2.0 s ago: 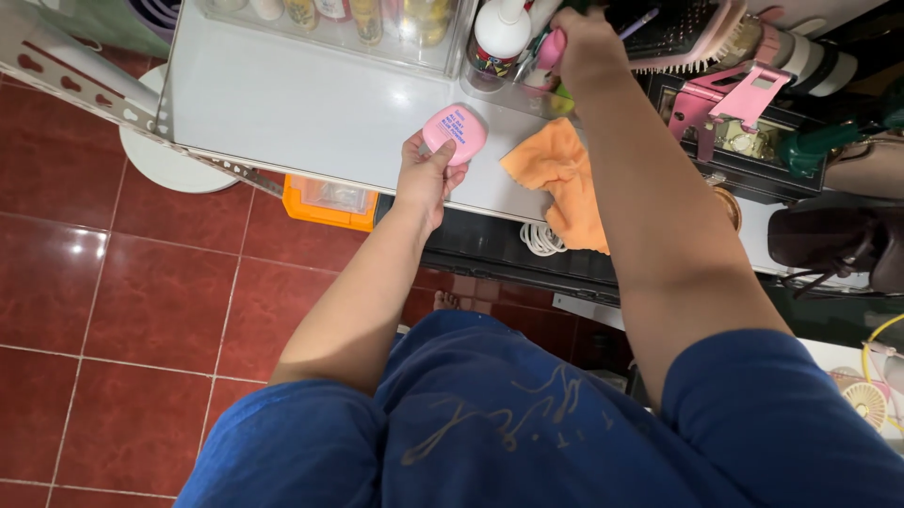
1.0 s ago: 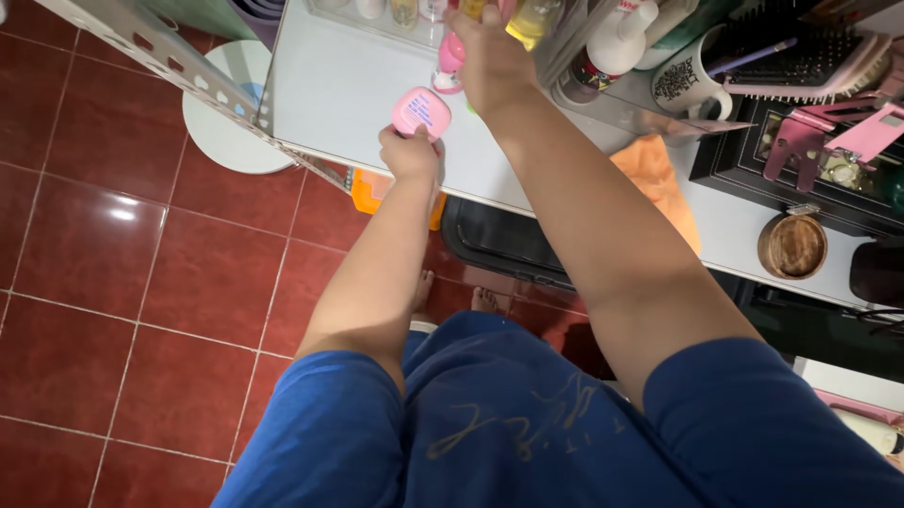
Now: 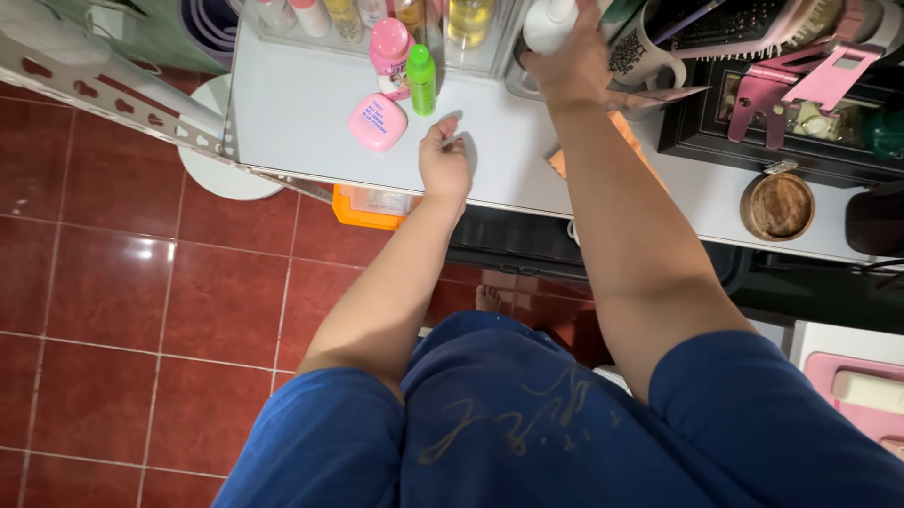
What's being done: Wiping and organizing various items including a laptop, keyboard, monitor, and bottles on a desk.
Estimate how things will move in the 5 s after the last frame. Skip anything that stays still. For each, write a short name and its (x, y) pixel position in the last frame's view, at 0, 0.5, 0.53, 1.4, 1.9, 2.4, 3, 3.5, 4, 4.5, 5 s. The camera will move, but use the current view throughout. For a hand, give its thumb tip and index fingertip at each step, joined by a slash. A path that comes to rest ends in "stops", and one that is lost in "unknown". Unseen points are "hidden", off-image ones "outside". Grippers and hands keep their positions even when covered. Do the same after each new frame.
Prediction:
white pump bottle: (545, 35) (470, 98) (467, 94) (441, 69) stops
orange cleaning cloth: (621, 141) (621, 141) (621, 141) (621, 141) (621, 141) (609, 164) (562, 78) (560, 85) (560, 102) (624, 96) (645, 97)
small pale pink tube: (655, 97) (655, 97) (655, 97) (648, 105) (532, 141) (468, 126) (464, 117) stops
white squeeze tube: (608, 22) (608, 22) (608, 22) (608, 22) (608, 22) (608, 22) (608, 22) (608, 22) (608, 22) (608, 22) outside
left hand: (459, 145)/(455, 119) (476, 167)/(479, 149) (479, 169)/(483, 150) (563, 160)/(565, 137) (539, 148)/(538, 129) (482, 133)/(460, 120) (528, 146)/(527, 135) (539, 100)/(539, 73) (529, 81)/(529, 66) (538, 83)/(534, 79) (538, 84)/(534, 77)
right hand: (521, 61)/(582, 1) (461, 119)/(502, 55) (457, 119)/(497, 53) (691, 85)/(707, 84) (574, 146)/(566, 131) (584, 147)/(579, 139) (539, 63)/(535, 65) (564, 62)/(554, 78) (536, 54)/(540, 58) (566, 69)/(571, 70) (564, 12)/(589, 1)

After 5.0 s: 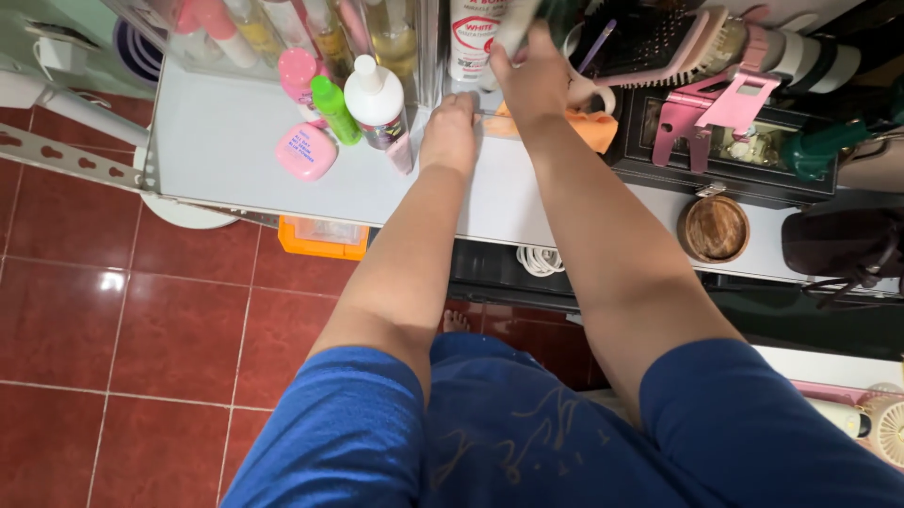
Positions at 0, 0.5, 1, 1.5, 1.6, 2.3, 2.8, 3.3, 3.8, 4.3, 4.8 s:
orange cleaning cloth: (579, 128) (579, 128) (564, 100) (568, 98) (568, 99) (524, 99) (536, 95) (507, 124) (513, 85) (548, 163) (555, 171)
white squeeze tube: (516, 25) (520, 28) (543, 24) (559, 50) (557, 57) (454, 54) (467, 64) (465, 64) (468, 59) (520, 17) outside
left hand: (473, 115)/(468, 109) (468, 117)/(471, 106) (525, 47)/outside (534, 69)/(560, 16) (537, 73)/(565, 27) (469, 60)/(445, 36) (470, 77)/(453, 46) (470, 76)/(454, 46) (478, 68)/(461, 38) (532, 23)/outside (529, 22)/outside
right hand: (493, 45)/(518, 35) (497, 53)/(526, 62) (514, 86)/(532, 91) (519, 117)/(544, 109) (522, 122)/(546, 112) (497, 138)/(505, 115) (492, 136)/(480, 103) (503, 136)/(478, 104) (519, 133)/(512, 97) (528, 161)/(552, 131) (567, 125)/(589, 96)

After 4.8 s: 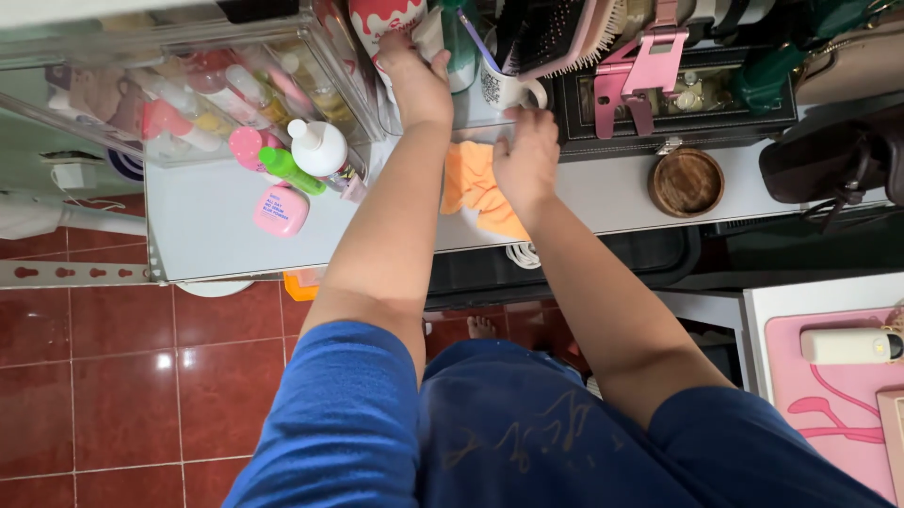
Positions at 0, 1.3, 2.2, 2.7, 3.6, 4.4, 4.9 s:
white squeeze tube: (429, 35) (431, 35) (447, 92) stops
white printed mug of hairbrushes: (510, 85) (510, 85) (510, 85) (517, 85) (515, 102) (525, 99) (525, 99)
left hand: (439, 56)/(402, 31) (447, 53)/(414, 46) (485, 91)/(468, 87) (501, 75)/(497, 49) (395, 210)/(405, 221) (282, 464)/(224, 471) (312, 309)/(280, 293)
right hand: (502, 140)/(514, 108) (454, 205)/(442, 169) (517, 116)/(542, 94) (526, 74)/(577, 55) (485, 131)/(512, 121) (269, 401)/(269, 394) (332, 278)/(335, 242)

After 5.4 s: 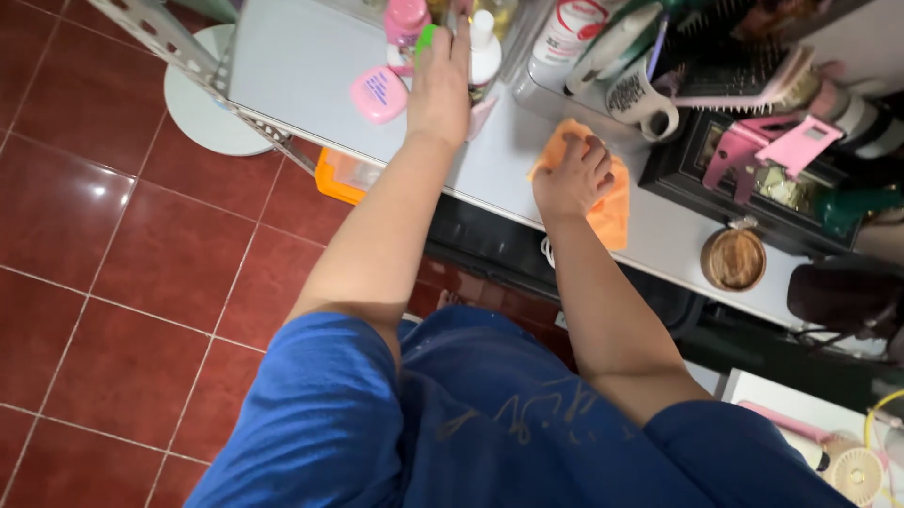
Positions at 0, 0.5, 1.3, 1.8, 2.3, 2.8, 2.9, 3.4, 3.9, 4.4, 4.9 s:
white pump bottle: (482, 56) (486, 53) (497, 193) (592, 40) (618, 32) (575, 46) stops
orange cleaning cloth: (586, 183) (558, 158) (504, 132) (604, 143) (572, 154) (578, 154) (581, 150) (581, 137) (596, 163) (508, 149) (539, 193)
small pale pink tube: (482, 116) (482, 116) (482, 116) (482, 116) (482, 116) (482, 116) (547, 122) (556, 151) (493, 91) (450, 95) (487, 108)
left hand: (476, 100)/(460, 22) (485, 92)/(469, 23) (531, 166)/(525, 96) (605, 89)/(594, 2) (608, 53)/outside (563, 81)/(573, 34) (540, 118)/(548, 75) (571, 161)/(567, 131) (507, 109)/(499, 93) (468, 114)/(456, 94) (504, 115)/(498, 93)
right hand: (546, 173)/(567, 136) (557, 164)/(562, 145) (524, 152)/(520, 127) (629, 125)/(635, 110) (583, 154)/(588, 138) (590, 153)/(595, 138) (598, 150)/(604, 136) (590, 122)/(606, 108) (587, 153)/(586, 140) (499, 143)/(501, 123) (537, 170)/(516, 167)

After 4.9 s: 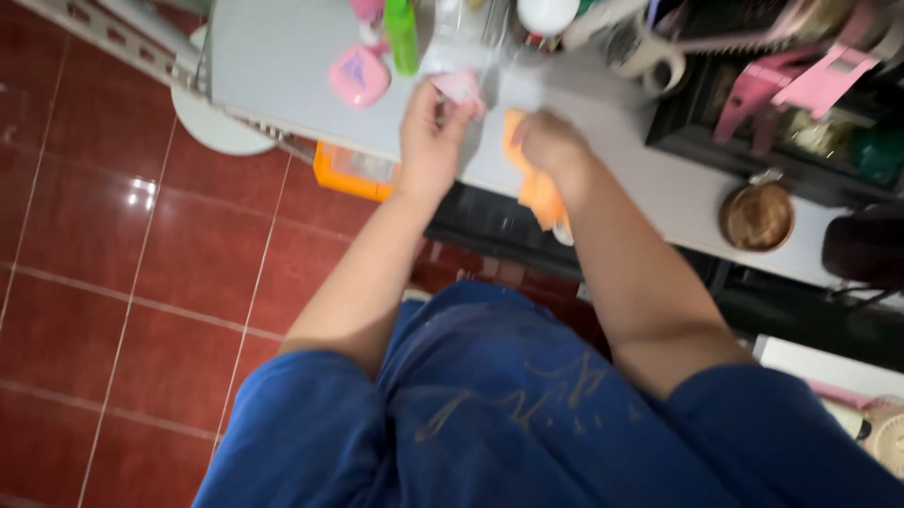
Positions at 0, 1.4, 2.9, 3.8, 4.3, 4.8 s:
pink powder bottle: (369, 20) (369, 20) (369, 20) outside (526, 154) (560, 64)
lime green spray bottle: (401, 35) (422, 19) (638, 25) (611, 13) stops
orange cleaning cloth: (534, 172) (556, 120) (589, 153) (589, 127) (558, 72) (542, 181)
small pale pink tube: (458, 92) (585, 11) stops
left hand: (473, 100)/(464, 76) (439, 34)/outside (546, 92)/(538, 61) (424, 20)/outside (551, 101)/(543, 67) (571, 69)/(539, 12)
right hand: (527, 149)/(505, 148) (536, 157)/(549, 127) (621, 26)/outside (550, 139)/(571, 104) (552, 118)/(566, 79) (589, 94)/(550, 98)

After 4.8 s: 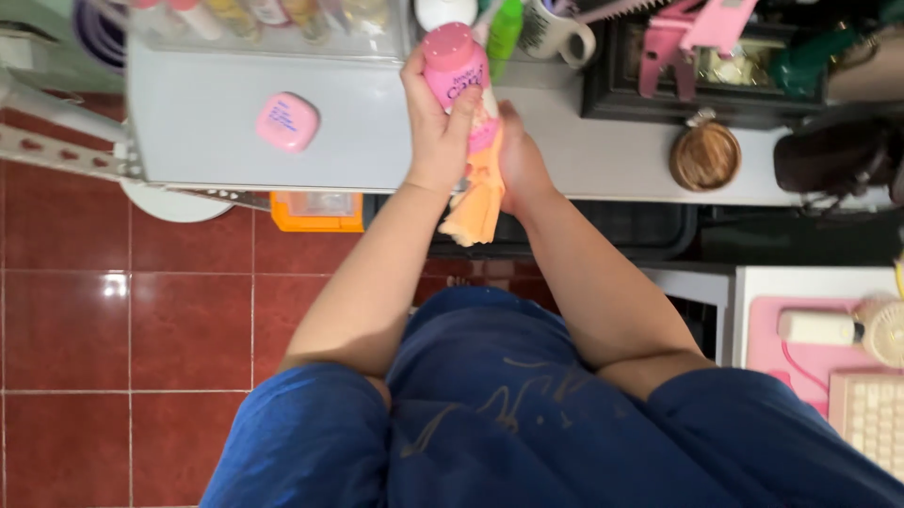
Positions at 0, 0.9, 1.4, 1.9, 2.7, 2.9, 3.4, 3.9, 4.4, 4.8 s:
pink powder bottle: (460, 85) (486, 88) (478, 85) (470, 93) (473, 92) (477, 91) (471, 111) (459, 168) (456, 109) (549, 47)
orange cleaning cloth: (479, 195) (544, 106) (544, 106) (542, 111) (540, 106) (548, 101) (599, 160) (533, 134) (561, 148) (561, 148)
left hand: (471, 87)/(425, 43) (498, 106)/(495, 60) (499, 91)/(482, 46) (494, 92)/(475, 45) (495, 90)/(475, 42) (499, 87)/(478, 40) (486, 113)/(473, 63) (473, 173)/(454, 129) (473, 140)/(446, 66) (422, 151)/(392, 102)
right hand: (498, 101)/(466, 114) (504, 63)/(514, 58) (520, 80)/(522, 70) (516, 65)/(522, 58) (511, 73)/(522, 66) (528, 72)/(532, 60) (588, 114)/(595, 84) (529, 67)/(534, 57) (452, 164)/(467, 76) (529, 61)/(566, 6)

